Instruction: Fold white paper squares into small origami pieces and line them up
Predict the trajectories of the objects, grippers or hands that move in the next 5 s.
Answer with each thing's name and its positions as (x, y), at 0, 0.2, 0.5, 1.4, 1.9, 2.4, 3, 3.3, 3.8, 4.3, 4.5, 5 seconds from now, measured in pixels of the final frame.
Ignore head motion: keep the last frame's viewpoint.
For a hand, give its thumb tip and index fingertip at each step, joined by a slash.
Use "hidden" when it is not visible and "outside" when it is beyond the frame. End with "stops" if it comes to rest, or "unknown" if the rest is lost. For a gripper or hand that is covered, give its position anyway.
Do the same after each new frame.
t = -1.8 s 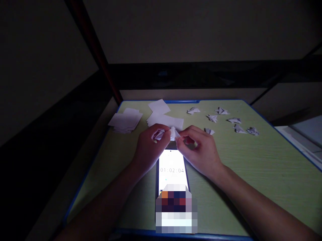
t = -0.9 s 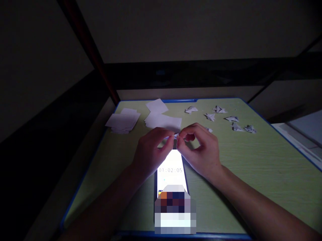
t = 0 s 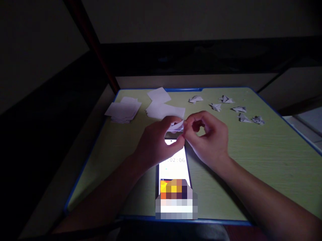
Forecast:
partly folded white origami paper: (177, 127) (173, 125) (171, 122) (168, 122) (172, 124) (170, 125) (171, 126) (170, 125) (173, 127) (174, 123) stops
left hand: (179, 136)/(182, 126) (173, 130)/(176, 120) (169, 128)/(171, 118) (170, 128)/(168, 118) (177, 133)/(176, 123) (178, 134)/(176, 123) (177, 127)/(175, 124) (175, 127)/(175, 121) (178, 130)/(178, 117) (180, 127)/(175, 124) (180, 127)/(179, 128) (176, 127)/(174, 131)
right hand: (186, 127)/(187, 129) (182, 128)/(184, 128) (179, 130)/(179, 132) (177, 133)/(177, 131) (179, 128)/(179, 133) (175, 131)/(178, 135) (174, 135)/(180, 135) (174, 134)/(178, 133) (178, 126)/(178, 130) (181, 122)/(182, 123) (182, 122)/(183, 124) (179, 123)/(179, 127)

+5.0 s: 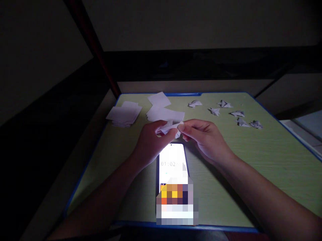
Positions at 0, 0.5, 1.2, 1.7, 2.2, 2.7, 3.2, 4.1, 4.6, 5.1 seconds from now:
left hand: (176, 131)/(174, 134) (174, 129)/(174, 130) (173, 128)/(172, 129) (173, 127)/(172, 129) (174, 128)/(174, 129) (172, 125)/(171, 129) (173, 127)/(171, 132) (171, 124)/(171, 129) (174, 130)/(175, 132) (176, 131)/(175, 132)
right hand: (179, 127)/(179, 131) (177, 128)/(177, 133) (175, 128)/(176, 134) (174, 127)/(176, 136) (175, 130)/(177, 136) (178, 126)/(178, 135) (174, 134)/(177, 138) (177, 129)/(180, 135) (178, 128)/(179, 132) (179, 127)/(181, 132)

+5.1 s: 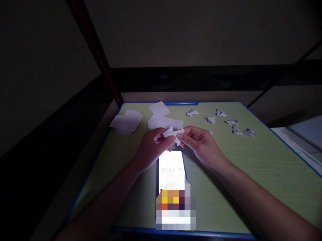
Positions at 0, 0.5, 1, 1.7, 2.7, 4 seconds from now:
right hand: (177, 136)/(179, 140) (174, 138)/(178, 144) (177, 135)/(177, 139) (176, 137)/(175, 140) (173, 140)/(179, 147) (178, 134)/(178, 139)

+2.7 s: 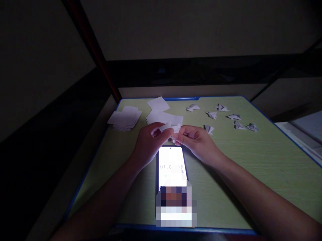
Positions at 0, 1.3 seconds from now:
right hand: (172, 136)/(179, 143) (177, 130)/(177, 135)

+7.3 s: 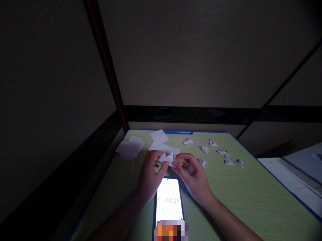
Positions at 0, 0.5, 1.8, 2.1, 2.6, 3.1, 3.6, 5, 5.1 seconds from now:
partly folded white origami paper: (168, 159) (171, 160) (172, 165) stops
left hand: (166, 162)/(164, 155) (168, 167)/(175, 159) (169, 170)/(176, 168) (167, 164)/(173, 165) (171, 168)/(173, 161) (167, 165)/(171, 162) (168, 165)/(172, 163) (172, 168)/(174, 160) (171, 168)/(174, 159)
right hand: (173, 164)/(176, 160) (175, 162)/(178, 161) (175, 164)/(178, 160) (175, 165)/(178, 160) (177, 165)/(179, 159) (177, 161)/(178, 161) (177, 162)/(179, 161) (176, 166)/(178, 167) (176, 166)/(177, 166)

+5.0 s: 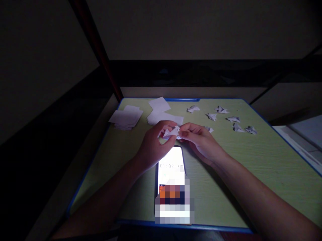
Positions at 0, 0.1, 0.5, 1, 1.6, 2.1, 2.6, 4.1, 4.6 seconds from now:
partly folded white origami paper: (173, 133) (172, 133) (171, 132) (173, 130) (173, 132) (176, 130) (175, 132) (175, 134) (175, 126)
left hand: (173, 137)/(176, 128) (173, 136)/(176, 126) (171, 135)/(174, 126) (172, 134)/(173, 125) (172, 136)/(171, 136) (175, 136)/(173, 139) (175, 136)/(172, 139) (173, 131)/(171, 134) (174, 132)/(172, 134)
right hand: (178, 134)/(180, 135) (178, 134)/(180, 134) (176, 135)/(176, 132) (175, 136)/(177, 132) (174, 138)/(175, 136) (180, 131)/(180, 134) (177, 133)/(179, 135) (173, 139)/(178, 142) (176, 132)/(179, 137)

